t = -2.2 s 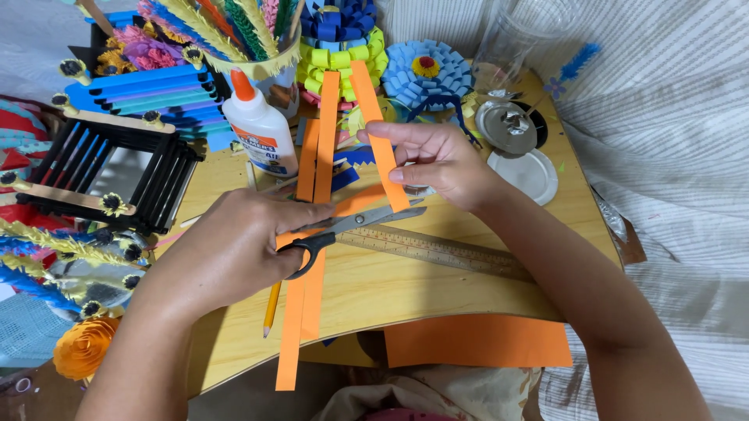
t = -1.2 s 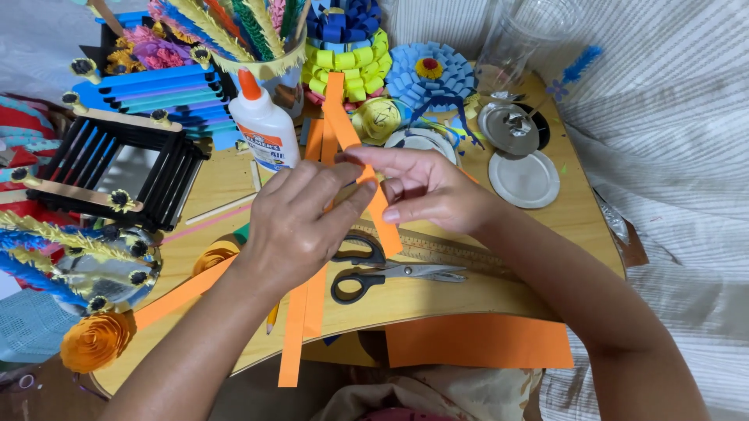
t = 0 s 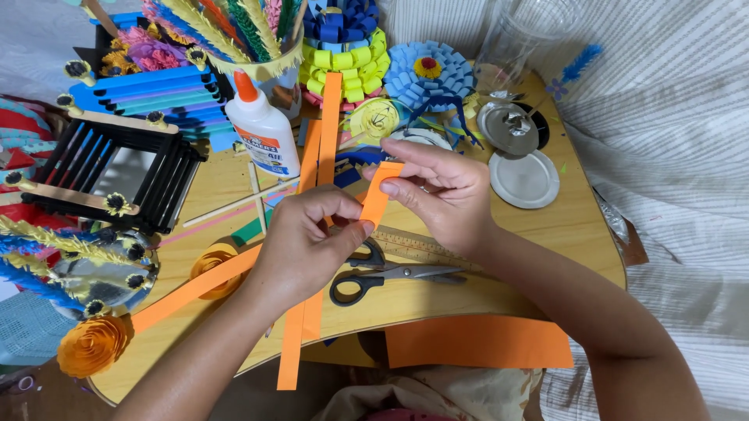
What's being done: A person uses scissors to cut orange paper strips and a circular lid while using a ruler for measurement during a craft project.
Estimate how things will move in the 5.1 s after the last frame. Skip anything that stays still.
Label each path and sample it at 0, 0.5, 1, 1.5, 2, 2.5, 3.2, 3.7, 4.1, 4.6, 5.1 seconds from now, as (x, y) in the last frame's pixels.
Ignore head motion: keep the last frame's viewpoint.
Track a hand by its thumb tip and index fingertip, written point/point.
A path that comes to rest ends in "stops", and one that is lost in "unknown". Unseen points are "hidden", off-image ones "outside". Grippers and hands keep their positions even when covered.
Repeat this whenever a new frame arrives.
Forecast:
black-handled scissors: (392, 272) (392, 272) (392, 272) (392, 272) (392, 272) (393, 275) (368, 228) (361, 220) (362, 219) (357, 226) (385, 264)
short orange paper strip: (378, 195) (377, 200) (386, 178) (375, 182) (389, 169) (416, 161) (455, 163) (438, 164) (414, 178) (399, 184) (423, 167)
left hand: (363, 225)/(369, 225) (360, 229)/(368, 228) (368, 215)/(365, 209) (361, 206)/(346, 198) (358, 254)/(353, 233) (350, 272)/(372, 259) (299, 250)/(359, 208) (293, 246)/(352, 201) (298, 247)/(356, 198) (303, 250)/(352, 205) (330, 276)/(372, 244)
right hand: (378, 186)/(379, 140) (379, 189)/(374, 160) (394, 158)/(392, 134) (398, 157)/(393, 150) (402, 147)/(394, 133) (417, 140)/(409, 128) (448, 140)/(451, 140) (432, 146)/(432, 143) (408, 158)/(400, 155) (392, 164)/(385, 159) (415, 153)/(409, 133)

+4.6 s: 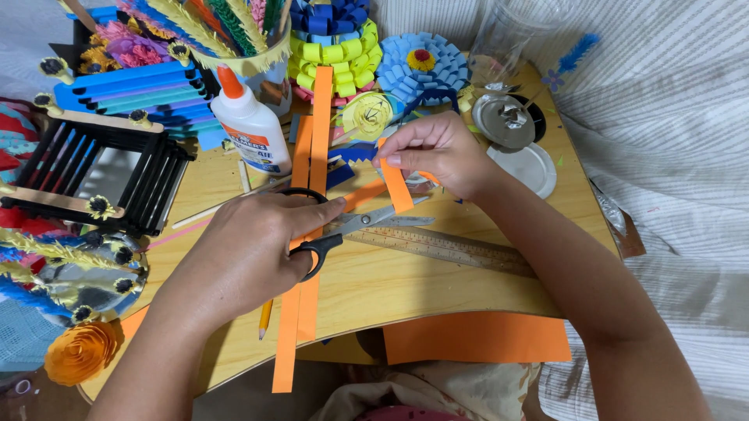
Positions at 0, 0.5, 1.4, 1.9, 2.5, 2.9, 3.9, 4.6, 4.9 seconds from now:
black-handled scissors: (351, 225) (381, 262) (405, 267) stops
short orange paper strip: (394, 180) (420, 163) (437, 170) stops
long orange paper strip: (317, 187) (317, 187) (317, 187) (316, 203) (368, 178) (365, 172) (386, 175) (360, 210) (346, 234)
left hand: (297, 250)/(346, 203) (325, 276)/(367, 242) (291, 223)/(310, 217) (303, 210)/(308, 199) (335, 187)/(368, 151) (367, 209)/(364, 212) (373, 237)/(347, 242) (366, 218)/(353, 218) (363, 204)/(349, 211)
right hand: (387, 160)/(379, 155) (410, 149)/(403, 128) (351, 187)/(322, 172) (350, 188)/(324, 175) (385, 157)/(376, 107) (406, 132)/(383, 95) (393, 135)/(378, 132) (378, 169)/(378, 123) (370, 186)/(357, 162)

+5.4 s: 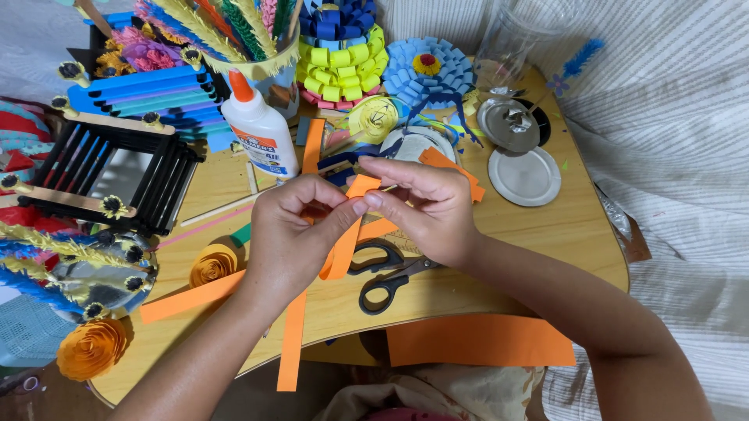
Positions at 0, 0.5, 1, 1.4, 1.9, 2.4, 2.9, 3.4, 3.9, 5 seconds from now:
black-handled scissors: (408, 268) (408, 268) (408, 268) (408, 268) (408, 268) (408, 268) (408, 268) (408, 268) (409, 270) (333, 215)
long orange paper strip: (348, 232) (347, 235) (356, 221) (390, 174) (389, 174) (388, 174) (384, 173) (374, 165) (408, 129) (424, 133)
left hand: (363, 202)/(352, 210) (365, 203)/(354, 212) (368, 203)/(351, 192) (371, 224)/(360, 209) (375, 231)/(362, 212) (369, 235)/(358, 229) (366, 233)/(353, 232) (365, 229)/(354, 233) (369, 302)/(372, 280) (265, 240)/(317, 184)
right hand: (375, 199)/(368, 163) (373, 192)/(368, 163) (376, 179)/(376, 146) (422, 116)/(438, 112) (421, 114)/(431, 106) (424, 113)/(420, 112) (396, 137)/(418, 107) (364, 173)/(374, 102) (409, 132)/(418, 75) (427, 132)/(419, 97)

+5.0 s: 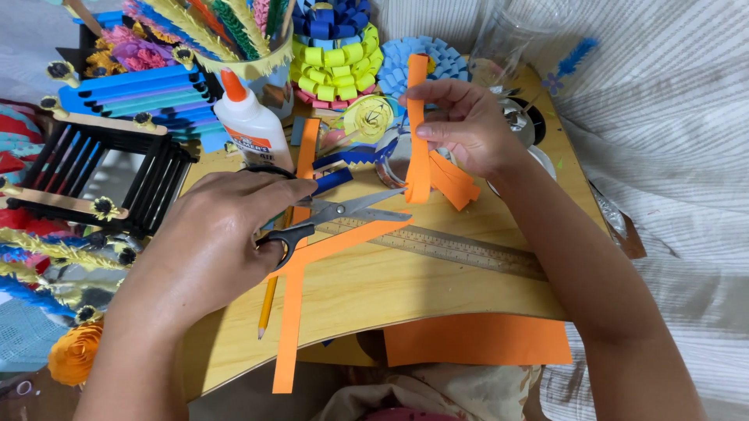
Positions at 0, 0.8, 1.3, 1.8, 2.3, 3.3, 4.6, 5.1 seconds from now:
black-handled scissors: (326, 214) (345, 234) (371, 274) (386, 285) stops
long orange paper strip: (418, 131) (395, 153) (402, 144) (387, 163) (369, 195) (374, 189) (366, 187) (367, 183)
left hand: (259, 241)/(311, 184) (291, 259)/(339, 210) (318, 286)/(343, 266) (344, 294)/(355, 288) (365, 213)/(374, 214) (362, 216)/(372, 218) (355, 210)/(360, 161) (354, 216)/(360, 162)
right hand: (420, 130)/(412, 95) (393, 152)/(385, 116) (401, 142)/(396, 106) (384, 166)/(375, 122) (367, 196)/(350, 147) (376, 169)/(366, 161) (373, 176)/(373, 134) (379, 163)/(377, 139)

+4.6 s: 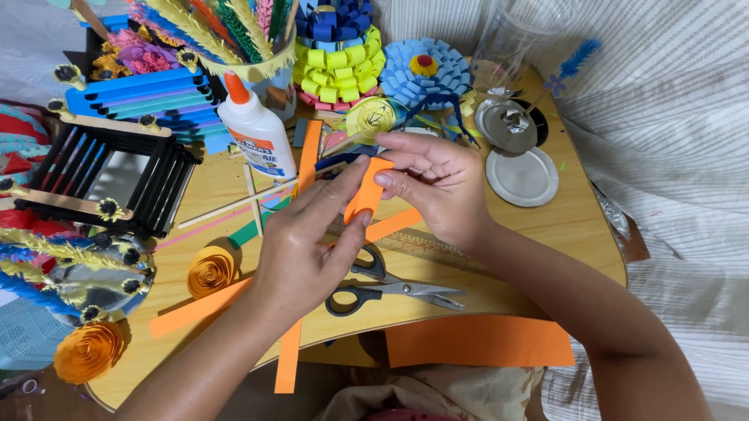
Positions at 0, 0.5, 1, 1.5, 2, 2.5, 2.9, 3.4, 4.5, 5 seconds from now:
black-handled scissors: (390, 288) (390, 288) (390, 288) (390, 288) (390, 288) (394, 292) (352, 230) (339, 216) (345, 231) (382, 268)
long orange paper strip: (370, 191) (372, 186) (400, 160) (372, 189) (394, 167) (414, 171) (426, 162) (424, 165) (395, 190) (441, 176)
left hand: (359, 214)/(365, 165) (358, 219)/(365, 166) (369, 249)/(376, 222) (376, 217)/(367, 167) (345, 306)/(357, 295) (339, 286)/(370, 286) (290, 256)/(340, 204) (272, 242)/(327, 188) (289, 254)/(332, 213) (335, 284)/(352, 263)
right hand: (377, 180)/(378, 138) (383, 167)/(382, 143) (404, 134)/(413, 124) (379, 160)/(387, 159) (400, 140)/(408, 125) (418, 143)/(419, 128) (424, 137)/(425, 117) (419, 140)/(421, 124) (387, 161)/(394, 152) (429, 153)/(424, 144)

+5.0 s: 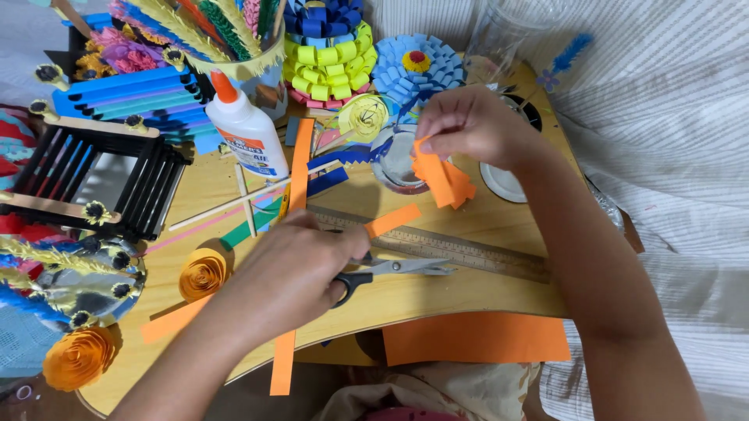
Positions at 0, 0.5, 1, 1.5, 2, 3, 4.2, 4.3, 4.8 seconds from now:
black-handled scissors: (378, 267) (397, 281) stops
long orange paper strip: (435, 173) (441, 189) (441, 184) (441, 178) stops
long orange paper strip: (297, 205) (297, 205) (292, 258) (309, 254) (333, 238) (341, 170) (346, 230) stops
left hand: (331, 284)/(348, 262) (360, 294)/(370, 280) (287, 221)/(303, 210) (284, 208)/(298, 199) (305, 204)/(324, 180) (330, 186)/(311, 215) (328, 195)/(317, 153) (327, 194)/(318, 158) (327, 193)/(318, 162)
right hand: (423, 150)/(418, 141) (394, 167)/(388, 154) (362, 187)/(350, 189) (352, 203)/(326, 182) (353, 181)/(328, 162) (380, 168)/(379, 112) (350, 223)/(351, 201) stops

